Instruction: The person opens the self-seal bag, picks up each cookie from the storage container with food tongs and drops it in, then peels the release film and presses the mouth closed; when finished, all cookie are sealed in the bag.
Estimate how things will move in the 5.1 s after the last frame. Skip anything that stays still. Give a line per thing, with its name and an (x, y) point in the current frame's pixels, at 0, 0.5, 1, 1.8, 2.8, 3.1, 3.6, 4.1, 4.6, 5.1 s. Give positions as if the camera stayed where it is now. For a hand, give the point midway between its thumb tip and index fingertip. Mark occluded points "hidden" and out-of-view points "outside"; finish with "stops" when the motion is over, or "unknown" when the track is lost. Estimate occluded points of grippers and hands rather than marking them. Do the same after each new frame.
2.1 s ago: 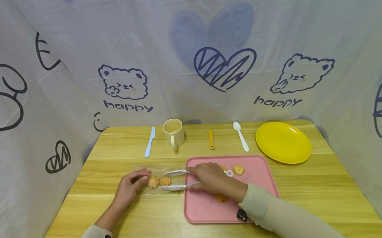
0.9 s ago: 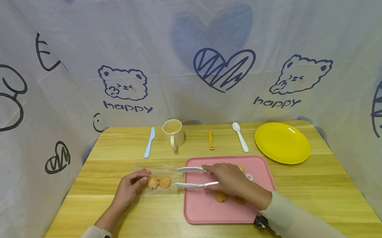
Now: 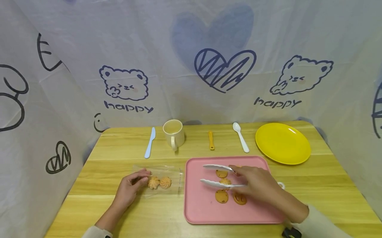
white food tongs: (230, 177) (249, 175) (260, 175) (263, 176) (261, 176) (258, 175) (247, 173) (228, 173) (208, 178) (191, 179)
ring-shaped swirl cookie: (239, 170) (239, 170) (239, 170) (239, 170) (238, 170) (235, 170) (223, 169) (206, 172) (187, 178) (170, 181)
right hand: (226, 174) (243, 173) (253, 172) (256, 174) (254, 173) (251, 172) (240, 170) (224, 171) (205, 174) (189, 176)

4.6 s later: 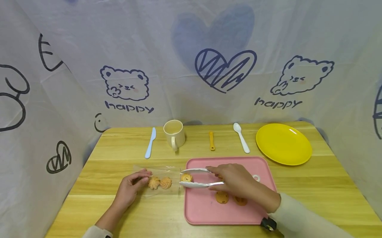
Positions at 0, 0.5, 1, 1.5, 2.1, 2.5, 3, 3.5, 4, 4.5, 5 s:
white food tongs: (208, 178) (191, 179) (185, 181) (188, 180) (200, 180) (212, 181) (227, 186) (239, 191) (256, 197) (264, 201) (266, 201)
ring-shaped swirl cookie: (187, 178) (170, 181) (166, 183) (167, 182) (168, 186) stops
right hand: (205, 175) (189, 177) (183, 177) (186, 176) (198, 177) (209, 178) (223, 182) (235, 187) (249, 193) (258, 199) (259, 198)

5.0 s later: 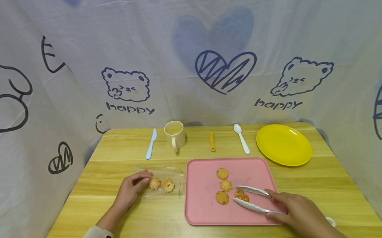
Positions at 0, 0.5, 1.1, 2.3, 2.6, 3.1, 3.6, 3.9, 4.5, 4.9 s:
white food tongs: (266, 202) (266, 201) (260, 192) (218, 176) (205, 176) (193, 175) (184, 176) (183, 177) (186, 177) (194, 179)
pretzel-shaped cookie: (242, 196) (241, 195) (236, 188) (197, 177) (185, 178) (173, 176) (165, 177) stops
right hand: (260, 199) (259, 197) (254, 188) (213, 174) (202, 173) (189, 173) (182, 173) (180, 173) (184, 174) (191, 175)

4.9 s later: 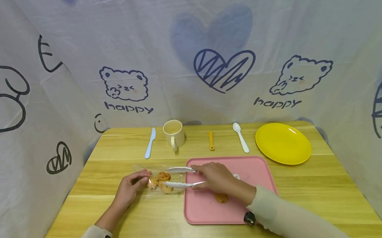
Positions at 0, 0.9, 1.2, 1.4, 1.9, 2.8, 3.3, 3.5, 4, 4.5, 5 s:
white food tongs: (193, 178) (211, 179) (217, 179) (224, 178) (238, 177) (241, 176) (240, 176) (240, 178) (244, 179) (243, 179) (235, 177)
round chocolate chip cookie: (222, 173) (222, 173) (222, 173) (222, 173) (222, 173) (222, 173) (222, 173) (222, 173) (222, 176) (220, 176) (213, 174)
right hand: (190, 174) (208, 176) (214, 176) (220, 175) (232, 173) (235, 173) (233, 173) (233, 175) (237, 177) (236, 176) (229, 174)

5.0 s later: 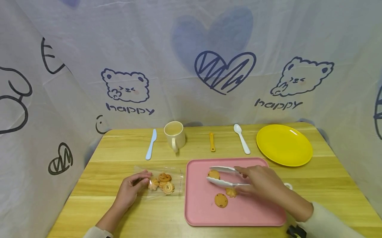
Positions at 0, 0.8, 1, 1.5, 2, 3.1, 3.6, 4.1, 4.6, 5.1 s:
white food tongs: (236, 178) (211, 177) (205, 179) (191, 180) (181, 180) (188, 181) (203, 181) (221, 184) (237, 192) (258, 194)
round chocolate chip cookie: (214, 175) (190, 177) (183, 179) (170, 180) (160, 180) stops
right hand: (230, 175) (207, 175) (201, 176) (187, 177) (179, 176) (187, 177) (201, 178) (218, 181) (233, 187) (251, 191)

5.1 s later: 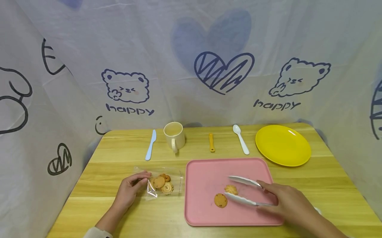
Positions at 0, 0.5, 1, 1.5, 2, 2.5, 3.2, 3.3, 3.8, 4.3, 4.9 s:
white food tongs: (257, 194) (257, 195) (257, 194) (258, 193) (251, 185) (230, 179) (199, 177) (195, 177) (182, 178) (180, 179) (188, 178)
flower-shaped butter cookie: (231, 190) (231, 190) (231, 190) (232, 189) (226, 182) (206, 178) (176, 180) (172, 180) (159, 180) (156, 180) (156, 182)
right hand: (251, 191) (251, 192) (251, 191) (251, 189) (245, 182) (226, 176) (196, 176) (193, 176) (180, 174) (178, 175) (187, 176)

